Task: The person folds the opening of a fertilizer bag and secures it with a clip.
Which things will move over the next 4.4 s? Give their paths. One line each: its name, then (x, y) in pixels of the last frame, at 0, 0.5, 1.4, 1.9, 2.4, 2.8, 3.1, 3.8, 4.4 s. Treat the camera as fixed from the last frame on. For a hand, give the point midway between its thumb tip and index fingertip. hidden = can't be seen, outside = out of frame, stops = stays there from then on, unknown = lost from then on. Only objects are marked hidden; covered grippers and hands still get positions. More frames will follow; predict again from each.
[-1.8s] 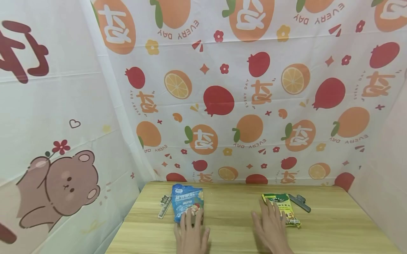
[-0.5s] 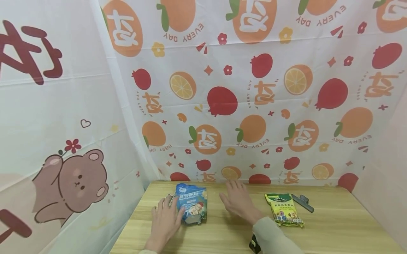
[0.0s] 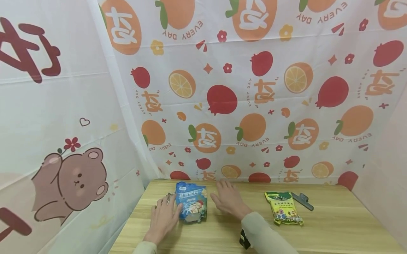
left hand: (168, 200) (168, 201) (172, 199) (173, 199) (174, 198) (172, 193) (172, 192) stops
right hand: (203, 188) (197, 191) (192, 197) (194, 196) (193, 199) (194, 197) (195, 195) (198, 192) (198, 188)

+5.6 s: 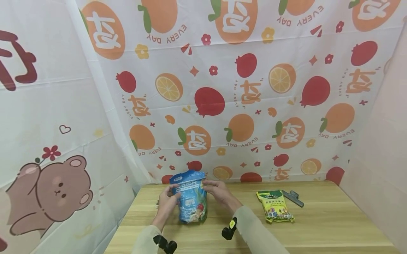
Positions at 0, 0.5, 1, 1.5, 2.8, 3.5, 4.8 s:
blue fertilizer bag: (191, 197) (192, 197) (193, 199) (195, 201) (196, 203) stops

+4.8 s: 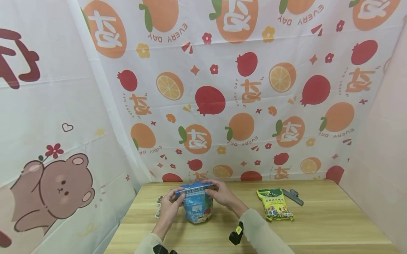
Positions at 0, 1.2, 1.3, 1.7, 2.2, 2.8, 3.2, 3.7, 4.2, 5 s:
left hand: (173, 193) (172, 195) (172, 196) (171, 198) (174, 195) (180, 194) stops
right hand: (192, 188) (193, 189) (194, 189) (194, 191) (194, 191) (190, 191) (187, 193) (184, 193) stops

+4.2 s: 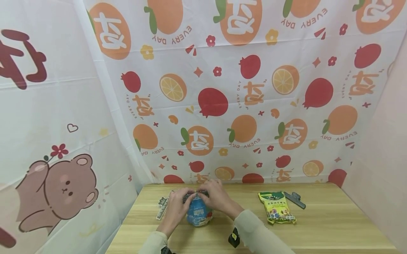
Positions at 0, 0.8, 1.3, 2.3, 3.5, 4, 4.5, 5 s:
left hand: (184, 194) (185, 196) (183, 198) (177, 199) (173, 203) (164, 205) (166, 200) (178, 192)
right hand: (186, 195) (186, 196) (187, 197) (193, 196) (201, 196) (205, 196) stops

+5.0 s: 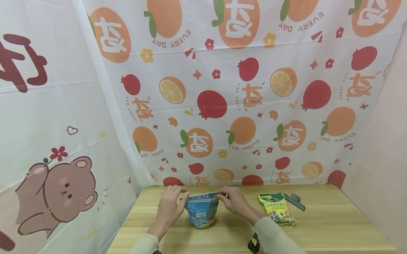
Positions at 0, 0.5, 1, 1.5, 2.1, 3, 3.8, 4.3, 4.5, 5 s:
left hand: (177, 193) (199, 193) (204, 195) (203, 196) (200, 198) (195, 198) (186, 198) (184, 202) (182, 202) (178, 200)

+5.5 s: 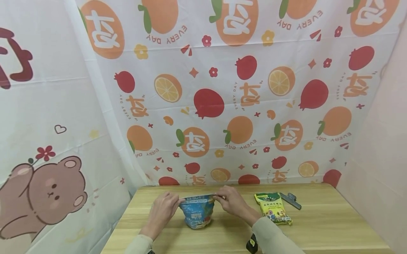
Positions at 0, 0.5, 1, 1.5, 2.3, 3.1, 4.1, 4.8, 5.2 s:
silver metal clip: (159, 206) (159, 206) (159, 206) (159, 206) (160, 206) (158, 204) (158, 202) (162, 198) (163, 197)
left hand: (169, 205) (165, 207) (148, 207) (140, 202) (145, 207) (143, 205) (142, 201) (147, 198) (148, 196)

